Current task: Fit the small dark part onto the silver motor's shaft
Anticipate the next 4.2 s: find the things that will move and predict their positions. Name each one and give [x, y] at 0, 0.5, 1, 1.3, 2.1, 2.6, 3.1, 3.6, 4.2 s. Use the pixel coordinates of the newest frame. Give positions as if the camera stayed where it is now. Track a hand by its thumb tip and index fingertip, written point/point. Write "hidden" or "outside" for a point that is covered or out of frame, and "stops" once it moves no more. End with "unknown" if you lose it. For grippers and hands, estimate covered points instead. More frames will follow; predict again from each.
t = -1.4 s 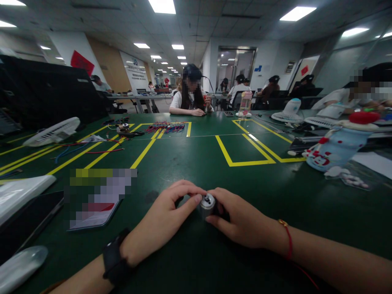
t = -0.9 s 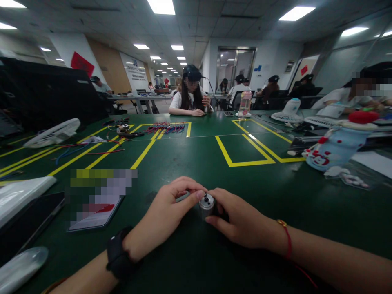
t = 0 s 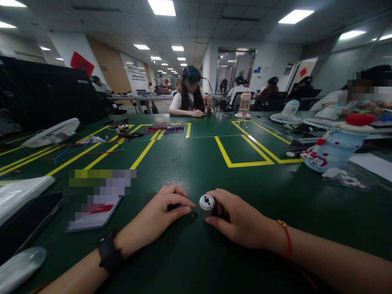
small dark metal gear: [193, 215] [193, 215] [193, 215] [193, 215] [207, 196] [207, 200] stops
left hand: [191, 207]/[197, 208] [178, 187]/[185, 186] [183, 204]/[190, 204] [185, 212]/[192, 209] [199, 196]/[210, 194] [202, 199]/[215, 196] [193, 194]/[198, 197] [186, 188]/[189, 189] [192, 194]/[196, 190]

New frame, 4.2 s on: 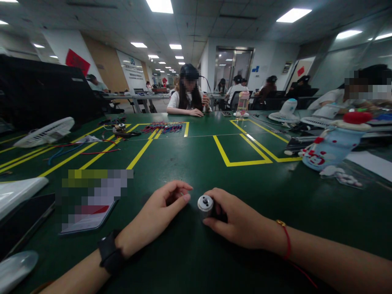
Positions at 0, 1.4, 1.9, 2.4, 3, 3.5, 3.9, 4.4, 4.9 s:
small dark metal gear: [205, 200] [194, 213] [191, 216] [191, 216] [191, 215] [194, 197] [204, 197] [204, 200] [204, 200]
left hand: [190, 194]/[194, 190] [191, 211]/[197, 214] [184, 194]/[187, 195] [183, 195]/[182, 199] [189, 220]/[191, 213] [192, 199]/[195, 198] [200, 196]/[208, 196] [200, 198]/[211, 196] [189, 203]/[204, 202]

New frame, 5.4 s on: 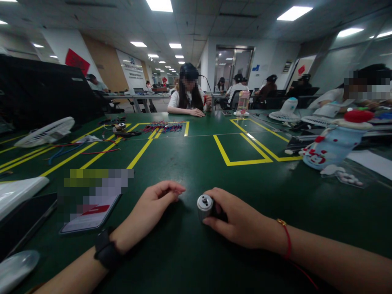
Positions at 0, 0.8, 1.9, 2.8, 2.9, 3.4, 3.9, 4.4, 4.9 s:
small dark metal gear: [205, 199] [205, 199] [195, 196] [192, 217] [192, 217] [192, 217] [191, 216] [194, 202] [204, 197]
left hand: [180, 192]/[185, 192] [194, 196]/[198, 194] [193, 198]/[198, 200] [184, 193]/[188, 193] [182, 189]/[183, 191] [186, 196]/[181, 202] [187, 219]/[190, 212] [192, 203]/[194, 203] [199, 196]/[209, 196]

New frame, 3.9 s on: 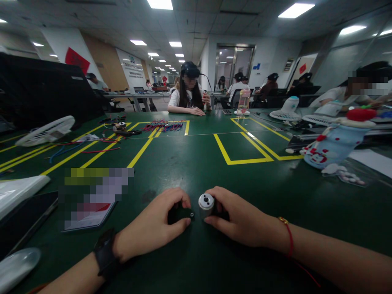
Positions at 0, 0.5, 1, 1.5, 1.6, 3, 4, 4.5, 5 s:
small dark metal gear: [192, 215] [194, 200] [205, 195] [206, 198] [206, 198] [206, 199] [207, 197] [192, 200] [193, 214]
left hand: [188, 218]/[190, 210] [192, 202]/[195, 202] [199, 195]/[210, 194] [201, 197]/[213, 195] [201, 198]/[213, 194] [180, 185]/[185, 183] [206, 197]/[210, 199] [191, 201]/[196, 200] [191, 215]/[197, 213]

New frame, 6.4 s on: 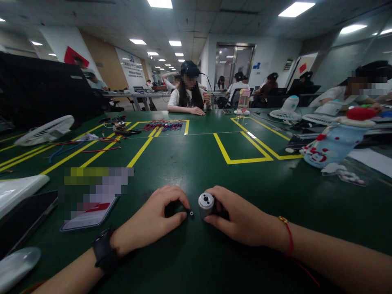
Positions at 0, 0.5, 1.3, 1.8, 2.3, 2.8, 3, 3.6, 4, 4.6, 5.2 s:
small dark metal gear: [192, 213] [195, 198] [207, 197] [205, 197] [205, 197] [205, 197] [205, 197] [205, 192] [191, 202] [192, 213] [192, 213]
left hand: [186, 213]/[190, 210] [193, 197]/[197, 199] [203, 196]/[211, 198] [196, 195]/[204, 197] [182, 186]/[186, 188] [189, 190]/[196, 190] [197, 195]/[206, 193] [202, 192]/[209, 192] [190, 201]/[195, 203] [190, 204]/[196, 203] [175, 182]/[179, 179]

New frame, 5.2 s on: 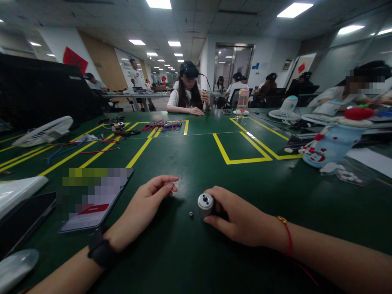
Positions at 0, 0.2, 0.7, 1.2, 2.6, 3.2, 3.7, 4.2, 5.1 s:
small dark metal gear: [191, 214] [191, 214] [191, 214] [197, 195] [205, 198] [205, 198] [205, 198] [206, 197] [193, 213]
left hand: [174, 182]/[178, 179] [178, 189]/[183, 189] [185, 217]/[189, 211] [195, 197]/[200, 196] [186, 191]/[195, 189] [176, 181]/[181, 184] [192, 196]/[197, 196] [202, 196]/[207, 200] [192, 213]/[196, 214]

